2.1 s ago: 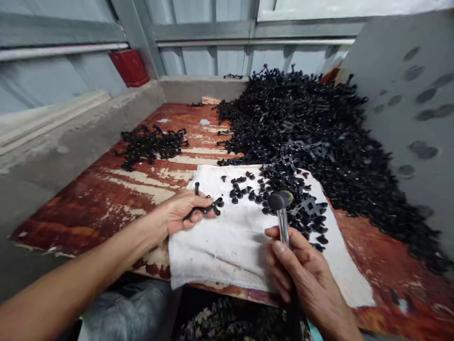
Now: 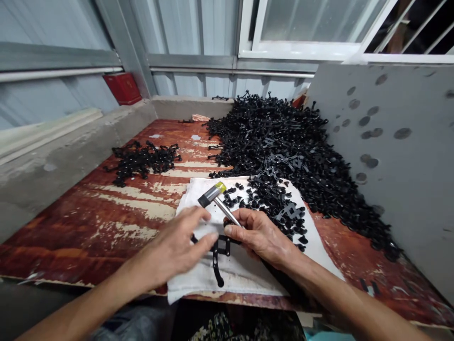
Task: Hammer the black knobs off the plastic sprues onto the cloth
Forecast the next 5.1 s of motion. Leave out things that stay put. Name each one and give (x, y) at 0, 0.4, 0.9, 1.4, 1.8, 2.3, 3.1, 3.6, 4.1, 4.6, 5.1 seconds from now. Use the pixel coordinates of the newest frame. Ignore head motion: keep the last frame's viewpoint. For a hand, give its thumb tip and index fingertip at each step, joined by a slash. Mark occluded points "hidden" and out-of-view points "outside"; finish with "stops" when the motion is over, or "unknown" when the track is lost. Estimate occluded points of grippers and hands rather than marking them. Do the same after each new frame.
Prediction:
small mallet with yellow and black head: (233, 220) (260, 219) (264, 226) (266, 226) (258, 216) (254, 196) (257, 211) (257, 229) (264, 229) (267, 228) (268, 227)
black plastic branched sprue: (219, 250) (214, 233) (217, 224) (215, 223) (213, 223) (212, 224) (220, 244) (231, 233) (220, 225) stops
left hand: (216, 233)/(213, 223) (227, 213)/(218, 232) (231, 206)/(220, 226) (230, 207)/(222, 222) (227, 210)/(217, 222) (226, 210)/(217, 223) (235, 233)/(224, 244) (225, 217)/(219, 234) (225, 204)/(215, 216) stops
right hand: (223, 226)/(228, 230) (251, 216)/(251, 218) (259, 226)/(259, 229) (261, 226)/(258, 228) (264, 227)/(250, 209) (272, 220)/(251, 194) (241, 220)/(245, 221) (240, 226)/(252, 240) (256, 228)/(254, 235) (260, 228)/(257, 232) (261, 229)/(256, 232)

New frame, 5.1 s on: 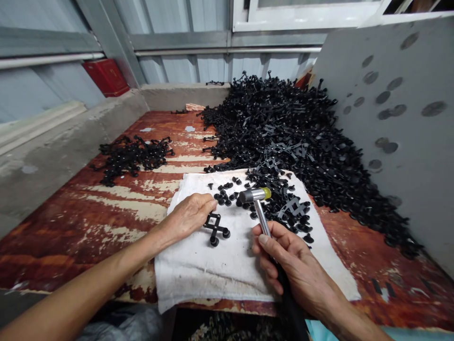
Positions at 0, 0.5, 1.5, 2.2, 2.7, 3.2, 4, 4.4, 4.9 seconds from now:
small mallet with yellow and black head: (266, 230) (267, 230) (259, 225) (263, 227) (263, 227) (241, 191) (234, 191) (231, 196) (251, 212)
black plastic branched sprue: (214, 224) (214, 224) (211, 224) (212, 224) (212, 225) (211, 225) (210, 225) (211, 223) (219, 247)
left hand: (217, 203)/(208, 216) (217, 203)/(207, 215) (214, 202)/(204, 212) (215, 203)/(204, 213) (215, 203)/(204, 213) (213, 202)/(204, 213) (214, 203)/(207, 216) (213, 203)/(207, 216) (225, 220)/(217, 234)
right hand: (257, 233)/(254, 235) (258, 233)/(254, 235) (256, 231)/(246, 221) (259, 230)/(252, 220) (260, 229)/(250, 218) (262, 217)/(240, 187) (266, 219)/(237, 186) (266, 219)/(237, 191) (235, 221)/(240, 223)

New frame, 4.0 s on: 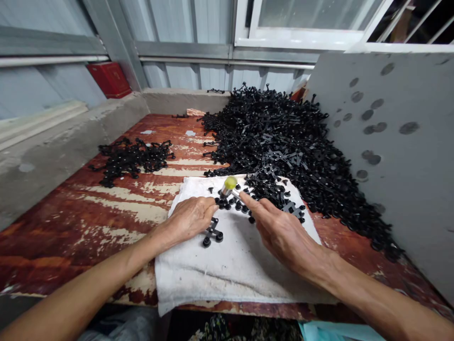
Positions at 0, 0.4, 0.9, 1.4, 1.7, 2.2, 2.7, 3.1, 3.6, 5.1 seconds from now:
small mallet with yellow and black head: (236, 195) (232, 199) (252, 216) (245, 224) (246, 222) (254, 225) (252, 225) (229, 192) (243, 177) (224, 188)
black plastic branched sprue: (211, 227) (212, 226) (221, 249) (211, 236) (211, 214) (213, 212) (212, 214) (210, 213) stops
left hand: (216, 206)/(208, 219) (215, 206)/(209, 219) (227, 222)/(219, 236) (220, 212)/(211, 212) (214, 206)/(203, 220) (216, 203)/(204, 214) (214, 204)/(203, 214) (211, 203)/(200, 211) (216, 204)/(201, 211) (211, 205)/(200, 210)
right hand: (265, 222)/(239, 191) (265, 222)/(239, 195) (237, 224)/(242, 226) (229, 225)/(239, 232) (240, 218)/(239, 233) (248, 219)/(251, 229) (249, 223)/(244, 235) (252, 217)/(229, 192) (255, 200)/(240, 170) (254, 202)/(230, 183)

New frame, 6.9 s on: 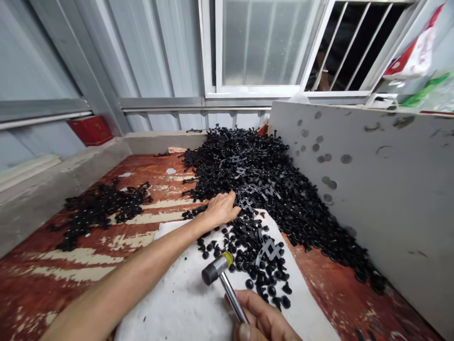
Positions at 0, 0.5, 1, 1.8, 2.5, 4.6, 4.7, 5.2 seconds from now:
small mallet with yellow and black head: hidden (272, 296) (283, 301) (278, 309) outside (209, 277) (214, 275) (230, 309)
black plastic branched sprue: hidden hidden (194, 248) (175, 255) outside (135, 322) stops
left hand: (237, 205)/(234, 205) (257, 250)/(262, 244) (193, 286)/(200, 296) (181, 273)/(177, 254) outside (151, 304)/(145, 321) (152, 305)/(147, 322) (160, 302)/(145, 319)

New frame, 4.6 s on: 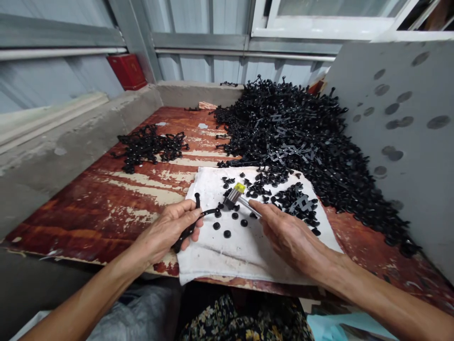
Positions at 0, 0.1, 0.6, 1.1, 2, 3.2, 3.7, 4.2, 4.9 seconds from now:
small mallet with yellow and black head: (250, 207) (255, 205) (270, 228) (272, 228) (271, 229) (235, 209) (269, 231) stops
black plastic branched sprue: (197, 218) (198, 219) (198, 217) (197, 216) (199, 217) (198, 219) (206, 244) (209, 242) (210, 241)
left hand: (210, 209)/(202, 221) (210, 210)/(203, 222) (215, 210)/(202, 219) (212, 211)/(202, 217) (212, 215)/(202, 220) (213, 211)/(204, 219) (221, 239)/(207, 250) (222, 235)/(212, 245) (218, 234)/(203, 251)
right hand: (264, 229)/(247, 208) (265, 223)/(248, 202) (270, 234)/(259, 218) (272, 234)/(260, 219) (275, 234)/(261, 220) (270, 239)/(236, 210) (274, 239)/(260, 217) stops

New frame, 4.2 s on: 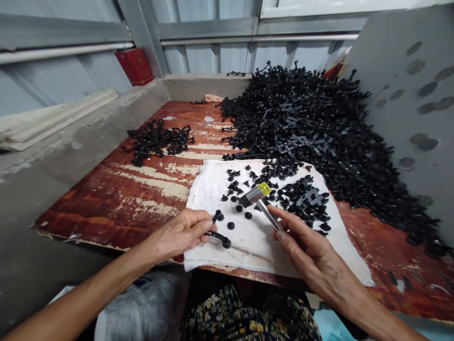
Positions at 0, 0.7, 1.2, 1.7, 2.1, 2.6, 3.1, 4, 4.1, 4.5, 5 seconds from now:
small mallet with yellow and black head: (275, 224) (275, 224) (249, 212) (250, 200) (234, 210) (251, 219) (261, 232) (241, 232) (249, 230) (277, 231) (276, 230)
black plastic branched sprue: (211, 232) (212, 230) (212, 231) (212, 232) (212, 232) (239, 245) (222, 233) (223, 263) (219, 257) (215, 246) (215, 246)
left hand: (224, 225)/(215, 235) (220, 224)/(206, 240) (220, 225)/(202, 237) (221, 226)/(203, 238) (220, 226)/(201, 241) (233, 233)/(218, 249) (223, 215)/(225, 224) (245, 250)/(227, 261) (242, 239)/(222, 256) (238, 227)/(219, 240) (239, 227)/(218, 242)
right hand: (279, 231)/(265, 209) (280, 232)/(264, 209) (273, 235)/(245, 209) (278, 236)/(249, 200) (275, 241)/(238, 210) (233, 234)/(239, 230) (240, 236)/(249, 246) (233, 243)/(232, 248) (240, 237)/(238, 240) (264, 229)/(259, 232) (264, 230)/(259, 231)

